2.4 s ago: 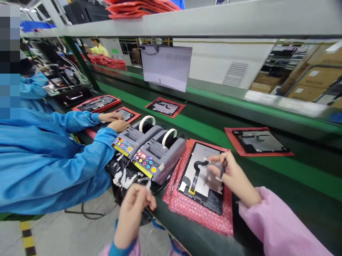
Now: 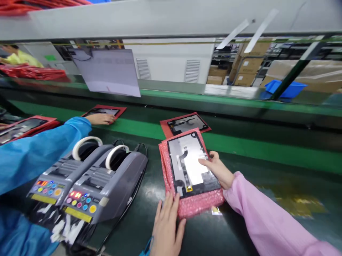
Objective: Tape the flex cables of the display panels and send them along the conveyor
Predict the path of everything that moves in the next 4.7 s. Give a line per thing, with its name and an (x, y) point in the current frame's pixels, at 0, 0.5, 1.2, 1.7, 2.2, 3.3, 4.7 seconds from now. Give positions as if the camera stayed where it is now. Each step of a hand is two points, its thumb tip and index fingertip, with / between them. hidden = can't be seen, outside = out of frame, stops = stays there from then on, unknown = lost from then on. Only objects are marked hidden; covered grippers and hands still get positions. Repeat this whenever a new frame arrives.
stack of display panels in red bubble wrap: (190, 167) (239, 132) (264, 124) stops
black tweezers: (228, 139) (255, 130) (322, 203) hidden hidden (324, 197) outside
small yellow tape sheet: hidden hidden (299, 187) outside (337, 184) (294, 172) (294, 172)
long clear sheet of yellow tape pieces: (291, 203) (291, 203) (291, 203) (291, 203) (291, 203) (291, 203) (309, 223)
left hand: (177, 218)/(178, 196) (184, 213)/(191, 197) (217, 206)/(231, 195) (221, 207)/(235, 198) (237, 218)/(257, 214) (274, 188)/(284, 181) (269, 181)/(275, 174)
right hand: (198, 159)/(209, 155) (243, 127)/(256, 125) (310, 191)/(296, 184) (337, 199)/outside outside (304, 182)/(304, 192) (326, 244)/(323, 235)

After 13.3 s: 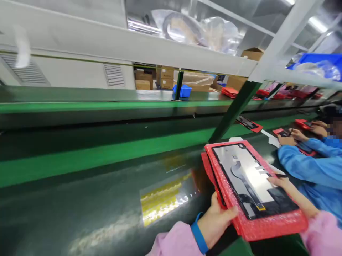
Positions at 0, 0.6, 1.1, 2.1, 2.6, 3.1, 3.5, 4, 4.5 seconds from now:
black tweezers: hidden hidden hidden outside outside outside outside (104, 253) hidden
display panel on red bubble sleeve: (251, 180) (192, 165) (78, 222) (82, 225) stops
stack of display panels in red bubble wrap: (247, 193) (193, 177) (90, 236) (96, 232) stops
left hand: (236, 211)/(227, 188) (182, 204)/(163, 182) outside outside outside outside outside outside unknown
right hand: (260, 176)/(261, 173) (206, 164)/(211, 158) (102, 189)/(106, 180) outside outside outside outside outside unknown

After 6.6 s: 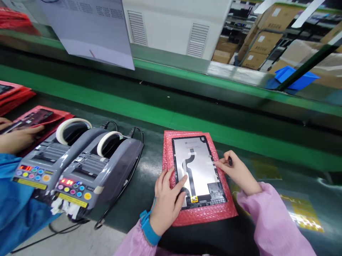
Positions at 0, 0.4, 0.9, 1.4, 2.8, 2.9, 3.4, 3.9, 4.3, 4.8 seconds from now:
black tweezers: (230, 161) (232, 164) hidden hidden (204, 147) (224, 151) (325, 212) (327, 212) (324, 210) (329, 230)
display panel on red bubble sleeve: (198, 171) (198, 172) (226, 176) (252, 181) stops
strip of white tape: (184, 166) (184, 166) (214, 173) (242, 178) stops
strip of white tape: hidden hidden hidden (121, 223) (186, 167) stops
left hand: (178, 191)/(187, 177) (177, 192)/(183, 176) (101, 223)/(124, 202) (124, 229)/(124, 221) (182, 193)/(190, 185) (183, 191)/(190, 184) (270, 226)/(281, 225) (266, 228)/(280, 221) (266, 229)/(279, 222) (279, 254)/(285, 247)

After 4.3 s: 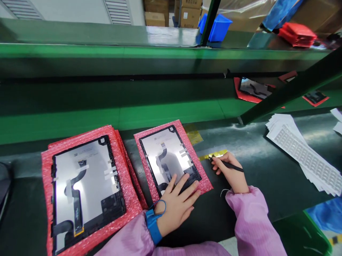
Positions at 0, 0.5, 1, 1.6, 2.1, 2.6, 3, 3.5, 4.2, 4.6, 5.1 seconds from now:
black tweezers: (229, 165) (212, 199) (110, 255) outside outside (101, 255) (124, 200) (118, 210) (209, 172) (198, 163) (131, 81)
display panel on red bubble sleeve: (87, 192) (87, 192) (87, 192) (87, 192) (87, 192) (87, 192) (87, 192) (79, 201) (169, 165) (173, 169) (109, 107)
strip of white tape: (69, 189) (69, 189) (69, 189) (69, 189) (69, 189) (69, 189) (69, 189) (64, 207) (157, 166) (160, 168) (93, 121)
left hand: (191, 206)/(201, 193) (185, 238)/(194, 224) outside/(71, 255) outside/(81, 251) outside/(82, 249) (79, 254)/(88, 241) (84, 248)/(95, 234) (78, 249)/(93, 231) outside (167, 216)/(170, 189) outside
right hand: (212, 158)/(217, 162) (194, 189)/(202, 198) (92, 248)/outside (86, 243)/(95, 255) (85, 246)/outside (91, 241)/(99, 248) (112, 196)/(128, 194) (112, 197)/(117, 206) (188, 171)/(204, 167) (185, 164)/(199, 159) (108, 98)/(131, 79)

